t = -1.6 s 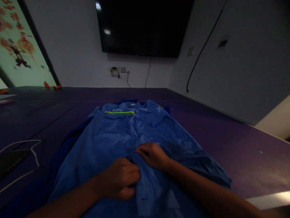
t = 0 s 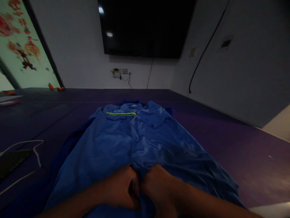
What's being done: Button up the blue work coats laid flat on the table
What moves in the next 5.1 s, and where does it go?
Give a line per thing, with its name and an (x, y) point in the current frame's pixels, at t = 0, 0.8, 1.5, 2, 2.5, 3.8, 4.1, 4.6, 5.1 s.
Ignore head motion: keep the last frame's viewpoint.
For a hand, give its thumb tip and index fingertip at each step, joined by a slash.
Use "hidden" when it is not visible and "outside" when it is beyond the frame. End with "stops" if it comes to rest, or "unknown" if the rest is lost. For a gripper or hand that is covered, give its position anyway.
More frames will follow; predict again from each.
left hand: (137, 211)/(138, 206) (134, 150)/(129, 151) (143, 178)/(137, 174) (141, 175)/(136, 173) (140, 168)/(135, 167) (137, 175)/(129, 174) (137, 166)/(132, 172) (137, 164)/(134, 171) (136, 163)/(132, 170)
right hand: (143, 209)/(147, 202) (147, 148)/(152, 154) (151, 166)/(159, 170) (142, 159)/(149, 167) (137, 153)/(142, 159) (137, 172)/(142, 164) (138, 168)/(142, 162) (140, 162)/(143, 161) (142, 153)/(142, 158)

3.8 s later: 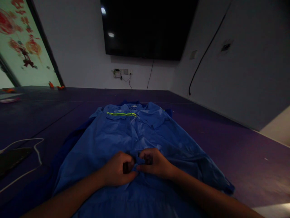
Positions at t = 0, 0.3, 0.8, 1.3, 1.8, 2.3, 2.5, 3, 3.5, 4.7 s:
left hand: (136, 174)/(128, 174) (136, 166)/(131, 172) (136, 164)/(133, 171) (135, 162)/(131, 170) (134, 163)/(131, 170) (134, 163)/(130, 170) (133, 164)/(129, 171) (134, 167)/(131, 168) (134, 168)/(137, 157) (135, 170)/(136, 167)
right hand: (136, 172)/(141, 164) (137, 168)/(141, 162) (139, 162)/(142, 161) (142, 153)/(141, 158) (139, 160)/(140, 160) (138, 162)/(140, 162) (137, 166)/(141, 162) (138, 169)/(141, 164) (138, 167)/(141, 165) (138, 165)/(140, 165)

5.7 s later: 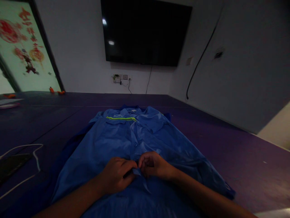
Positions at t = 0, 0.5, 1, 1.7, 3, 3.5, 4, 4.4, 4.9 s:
right hand: (140, 174)/(140, 170) (140, 174)/(140, 169) (139, 170)/(140, 169) (141, 177)/(140, 171) (141, 183)/(141, 173) (139, 176)/(142, 174) (138, 172)/(142, 174) (137, 170)/(141, 174) (138, 168)/(141, 172)

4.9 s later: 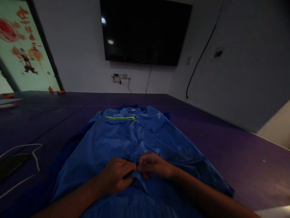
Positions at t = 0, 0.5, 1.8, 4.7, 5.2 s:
light blue work coat: (136, 148) (137, 148) (136, 148) hidden (258, 153)
left hand: (131, 175)/(136, 174) (133, 176)/(138, 177) (128, 189)/(143, 182) (95, 132)/(96, 136) (97, 133)/(96, 137)
right hand: (137, 168)/(140, 171) (137, 167)/(140, 171) (149, 144)/(149, 145) unknown

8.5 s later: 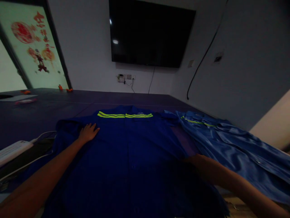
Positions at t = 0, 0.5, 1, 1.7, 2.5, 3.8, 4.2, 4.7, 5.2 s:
dark blue work coat with yellow stripes: (128, 160) (127, 146) (130, 138) stops
left hand: (99, 128)/(95, 124) (101, 115)/(98, 112) (110, 109)/(108, 108) (130, 116)/(130, 117) (129, 116)/(130, 117) (129, 115)/(131, 115) stops
right hand: (194, 167)/(181, 161) (157, 117)/(159, 112) (162, 111)/(162, 110) (132, 117)/(131, 117) (132, 117)/(131, 117) stops

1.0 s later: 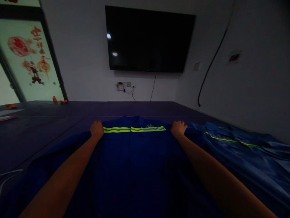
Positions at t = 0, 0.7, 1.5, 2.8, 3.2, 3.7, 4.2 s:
left hand: (103, 126)/(102, 124) (131, 134)/(131, 134) (130, 134)/(131, 135) (129, 132)/(132, 132) stops
right hand: (174, 125)/(173, 124) (134, 135)/(133, 135) (134, 134)/(132, 134) (134, 133)/(132, 132) stops

